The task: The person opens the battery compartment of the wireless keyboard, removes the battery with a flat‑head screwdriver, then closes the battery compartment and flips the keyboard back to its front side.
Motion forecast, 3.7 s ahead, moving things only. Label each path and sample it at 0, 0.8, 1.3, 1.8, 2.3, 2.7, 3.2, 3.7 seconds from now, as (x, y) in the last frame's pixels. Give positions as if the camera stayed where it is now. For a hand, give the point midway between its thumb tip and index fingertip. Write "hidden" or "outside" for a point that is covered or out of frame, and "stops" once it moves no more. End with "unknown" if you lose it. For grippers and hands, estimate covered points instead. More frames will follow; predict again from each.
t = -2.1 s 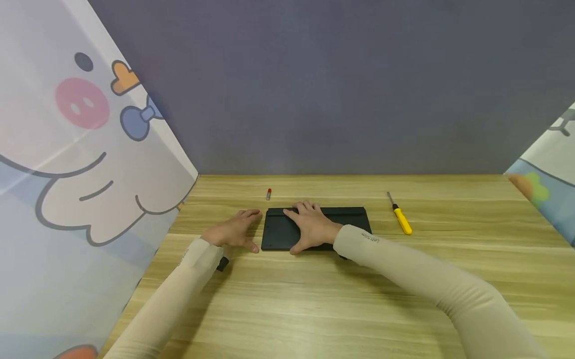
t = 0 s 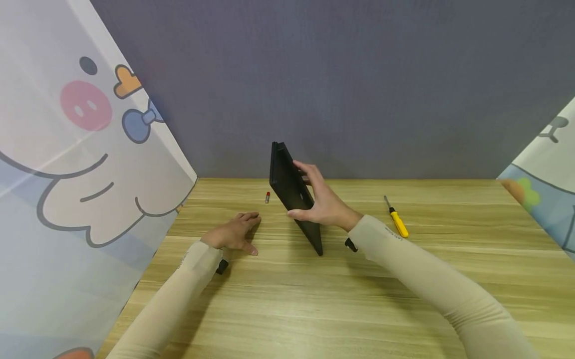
black wireless keyboard: (296, 197) (319, 195) (323, 194) (326, 195) (333, 195) (340, 196) (335, 202) (331, 213)
left hand: (257, 239) (283, 227) (309, 222) (318, 222) (320, 225) (316, 227) (299, 225) (291, 227)
right hand: (289, 187) (321, 179) (330, 174) (336, 162) (344, 163) (360, 168) (370, 182) (374, 206)

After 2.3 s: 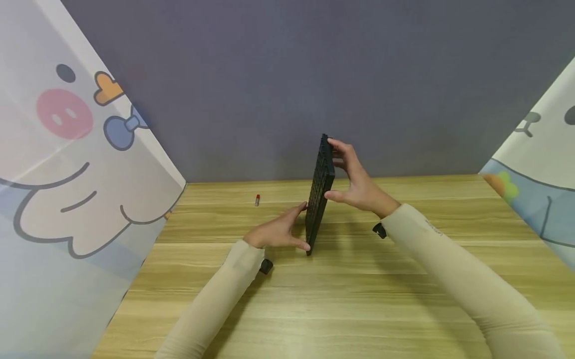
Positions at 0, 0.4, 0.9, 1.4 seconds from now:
black wireless keyboard: (319, 195) (326, 196) (322, 203) (319, 213)
left hand: (309, 225) (305, 227) (288, 227) (280, 228)
right hand: (327, 164) (343, 168) (354, 181) (360, 205)

